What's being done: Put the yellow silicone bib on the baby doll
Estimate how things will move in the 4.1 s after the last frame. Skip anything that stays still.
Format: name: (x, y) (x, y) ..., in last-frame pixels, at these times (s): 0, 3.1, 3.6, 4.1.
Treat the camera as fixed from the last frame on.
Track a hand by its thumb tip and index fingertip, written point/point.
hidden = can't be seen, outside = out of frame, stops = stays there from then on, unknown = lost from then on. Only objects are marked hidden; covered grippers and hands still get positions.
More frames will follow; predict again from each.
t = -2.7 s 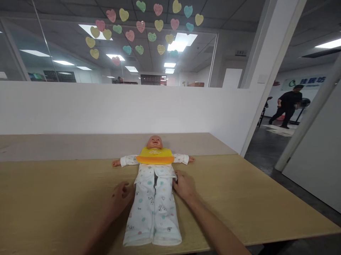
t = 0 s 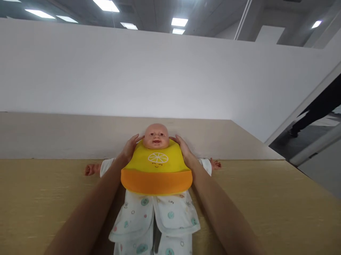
yellow silicone bib with orange pocket: (157, 166) hidden outside outside
baby doll in white pajamas: (156, 198) outside outside outside
left hand: (141, 135)/(149, 136) outside outside/(138, 242) outside/(128, 232)

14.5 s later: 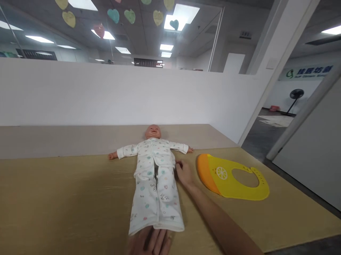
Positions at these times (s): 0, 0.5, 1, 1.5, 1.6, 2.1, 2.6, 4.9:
yellow silicone bib with orange pocket: (228, 177) (228, 177) (228, 177) (228, 177) (228, 177) (228, 177) (228, 177) (219, 173)
right hand: (177, 165)/(174, 163) (179, 174)/(176, 171) (179, 173)/(176, 171) (179, 174)/(175, 172) (179, 174)/(176, 171) (178, 174)/(176, 170) (179, 175)/(176, 171) (236, 173)/(233, 167)

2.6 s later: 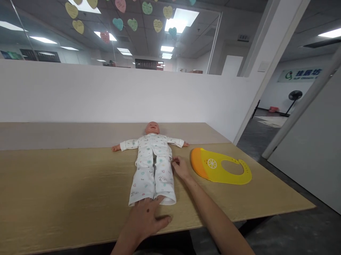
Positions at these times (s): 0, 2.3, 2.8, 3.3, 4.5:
yellow silicone bib with orange pocket: (217, 166) (209, 162) (187, 236) (155, 185) (154, 143)
left hand: (166, 217)/(163, 198) (148, 231)/(150, 209) unknown
right hand: (174, 163)/(172, 160) (222, 161)/(220, 156) (219, 202)/(205, 194) (187, 147)/(177, 151) (164, 124)/(162, 126)

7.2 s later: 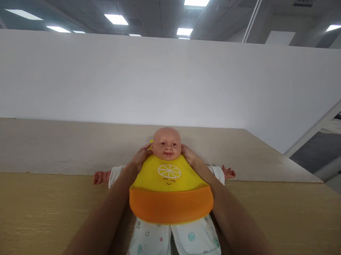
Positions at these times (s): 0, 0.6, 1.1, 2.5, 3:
left hand: (156, 154)/(158, 143) (156, 153)/(150, 137) (155, 151)/(156, 141) (154, 149)/(153, 144) (157, 148)/(155, 151)

